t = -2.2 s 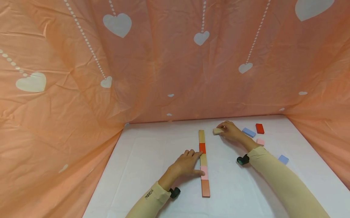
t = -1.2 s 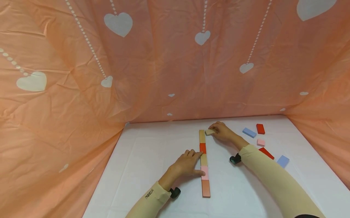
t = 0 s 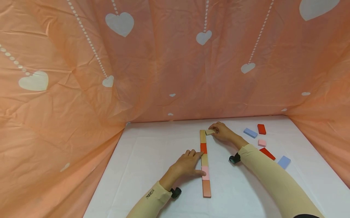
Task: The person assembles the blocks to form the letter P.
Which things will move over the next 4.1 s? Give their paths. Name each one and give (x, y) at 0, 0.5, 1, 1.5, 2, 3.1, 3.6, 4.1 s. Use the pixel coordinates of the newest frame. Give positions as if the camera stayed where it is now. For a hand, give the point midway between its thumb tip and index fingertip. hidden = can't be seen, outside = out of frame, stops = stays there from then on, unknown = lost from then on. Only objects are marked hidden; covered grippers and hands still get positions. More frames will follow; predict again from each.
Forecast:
long blue block: (250, 133) (250, 133) (250, 133) (250, 133) (250, 133) (250, 132) (246, 132) (238, 131)
right hand: (209, 132) (209, 132) (215, 130) (226, 129) (240, 130) (248, 133) (244, 132) (236, 131)

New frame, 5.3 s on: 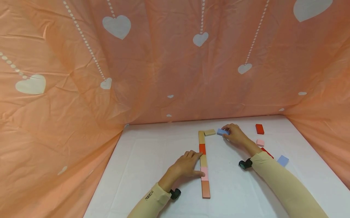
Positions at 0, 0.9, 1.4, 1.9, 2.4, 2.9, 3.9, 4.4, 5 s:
right hand: (221, 133) (220, 133) (220, 133) (220, 133) (228, 131) (240, 129) (255, 127) (256, 130) (254, 131)

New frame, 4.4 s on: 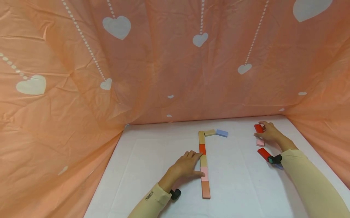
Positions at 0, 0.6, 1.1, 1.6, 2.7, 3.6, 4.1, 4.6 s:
red block: (259, 129) (257, 130) (252, 130) (244, 133) (233, 140) stops
right hand: (256, 130) (254, 131) (250, 131) (241, 134) (230, 141) stops

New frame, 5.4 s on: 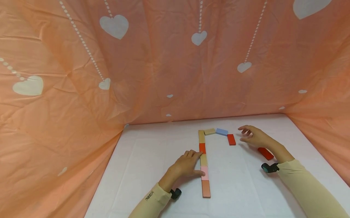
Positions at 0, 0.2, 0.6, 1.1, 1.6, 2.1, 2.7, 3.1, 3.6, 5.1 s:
small pink block: hidden hidden (259, 141) (261, 141) (259, 141) (253, 139) (242, 140) (235, 140) (226, 145) (209, 151)
right hand: (237, 136) (241, 136) (253, 139) (258, 142) (258, 142) (250, 140) (239, 141) (233, 141) (224, 146) (207, 153)

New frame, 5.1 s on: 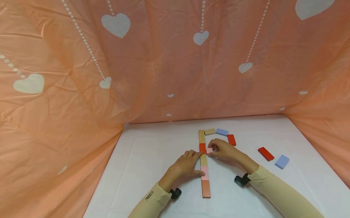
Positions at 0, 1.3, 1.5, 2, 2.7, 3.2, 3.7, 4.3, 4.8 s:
right hand: (207, 153) (206, 153) (207, 153) (213, 152) (232, 151) (248, 151) (260, 152) (264, 155) (264, 155)

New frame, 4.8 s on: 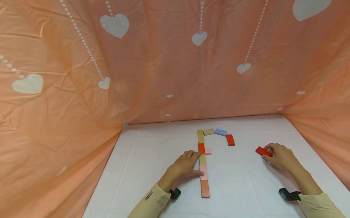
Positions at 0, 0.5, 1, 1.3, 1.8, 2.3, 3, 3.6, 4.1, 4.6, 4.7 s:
red block: (264, 153) (254, 149) (243, 147) (236, 147) (227, 148) (222, 149) (219, 150) stops
right hand: (262, 154) (252, 151) (240, 149) (233, 149) (225, 150) (220, 151) (215, 152) stops

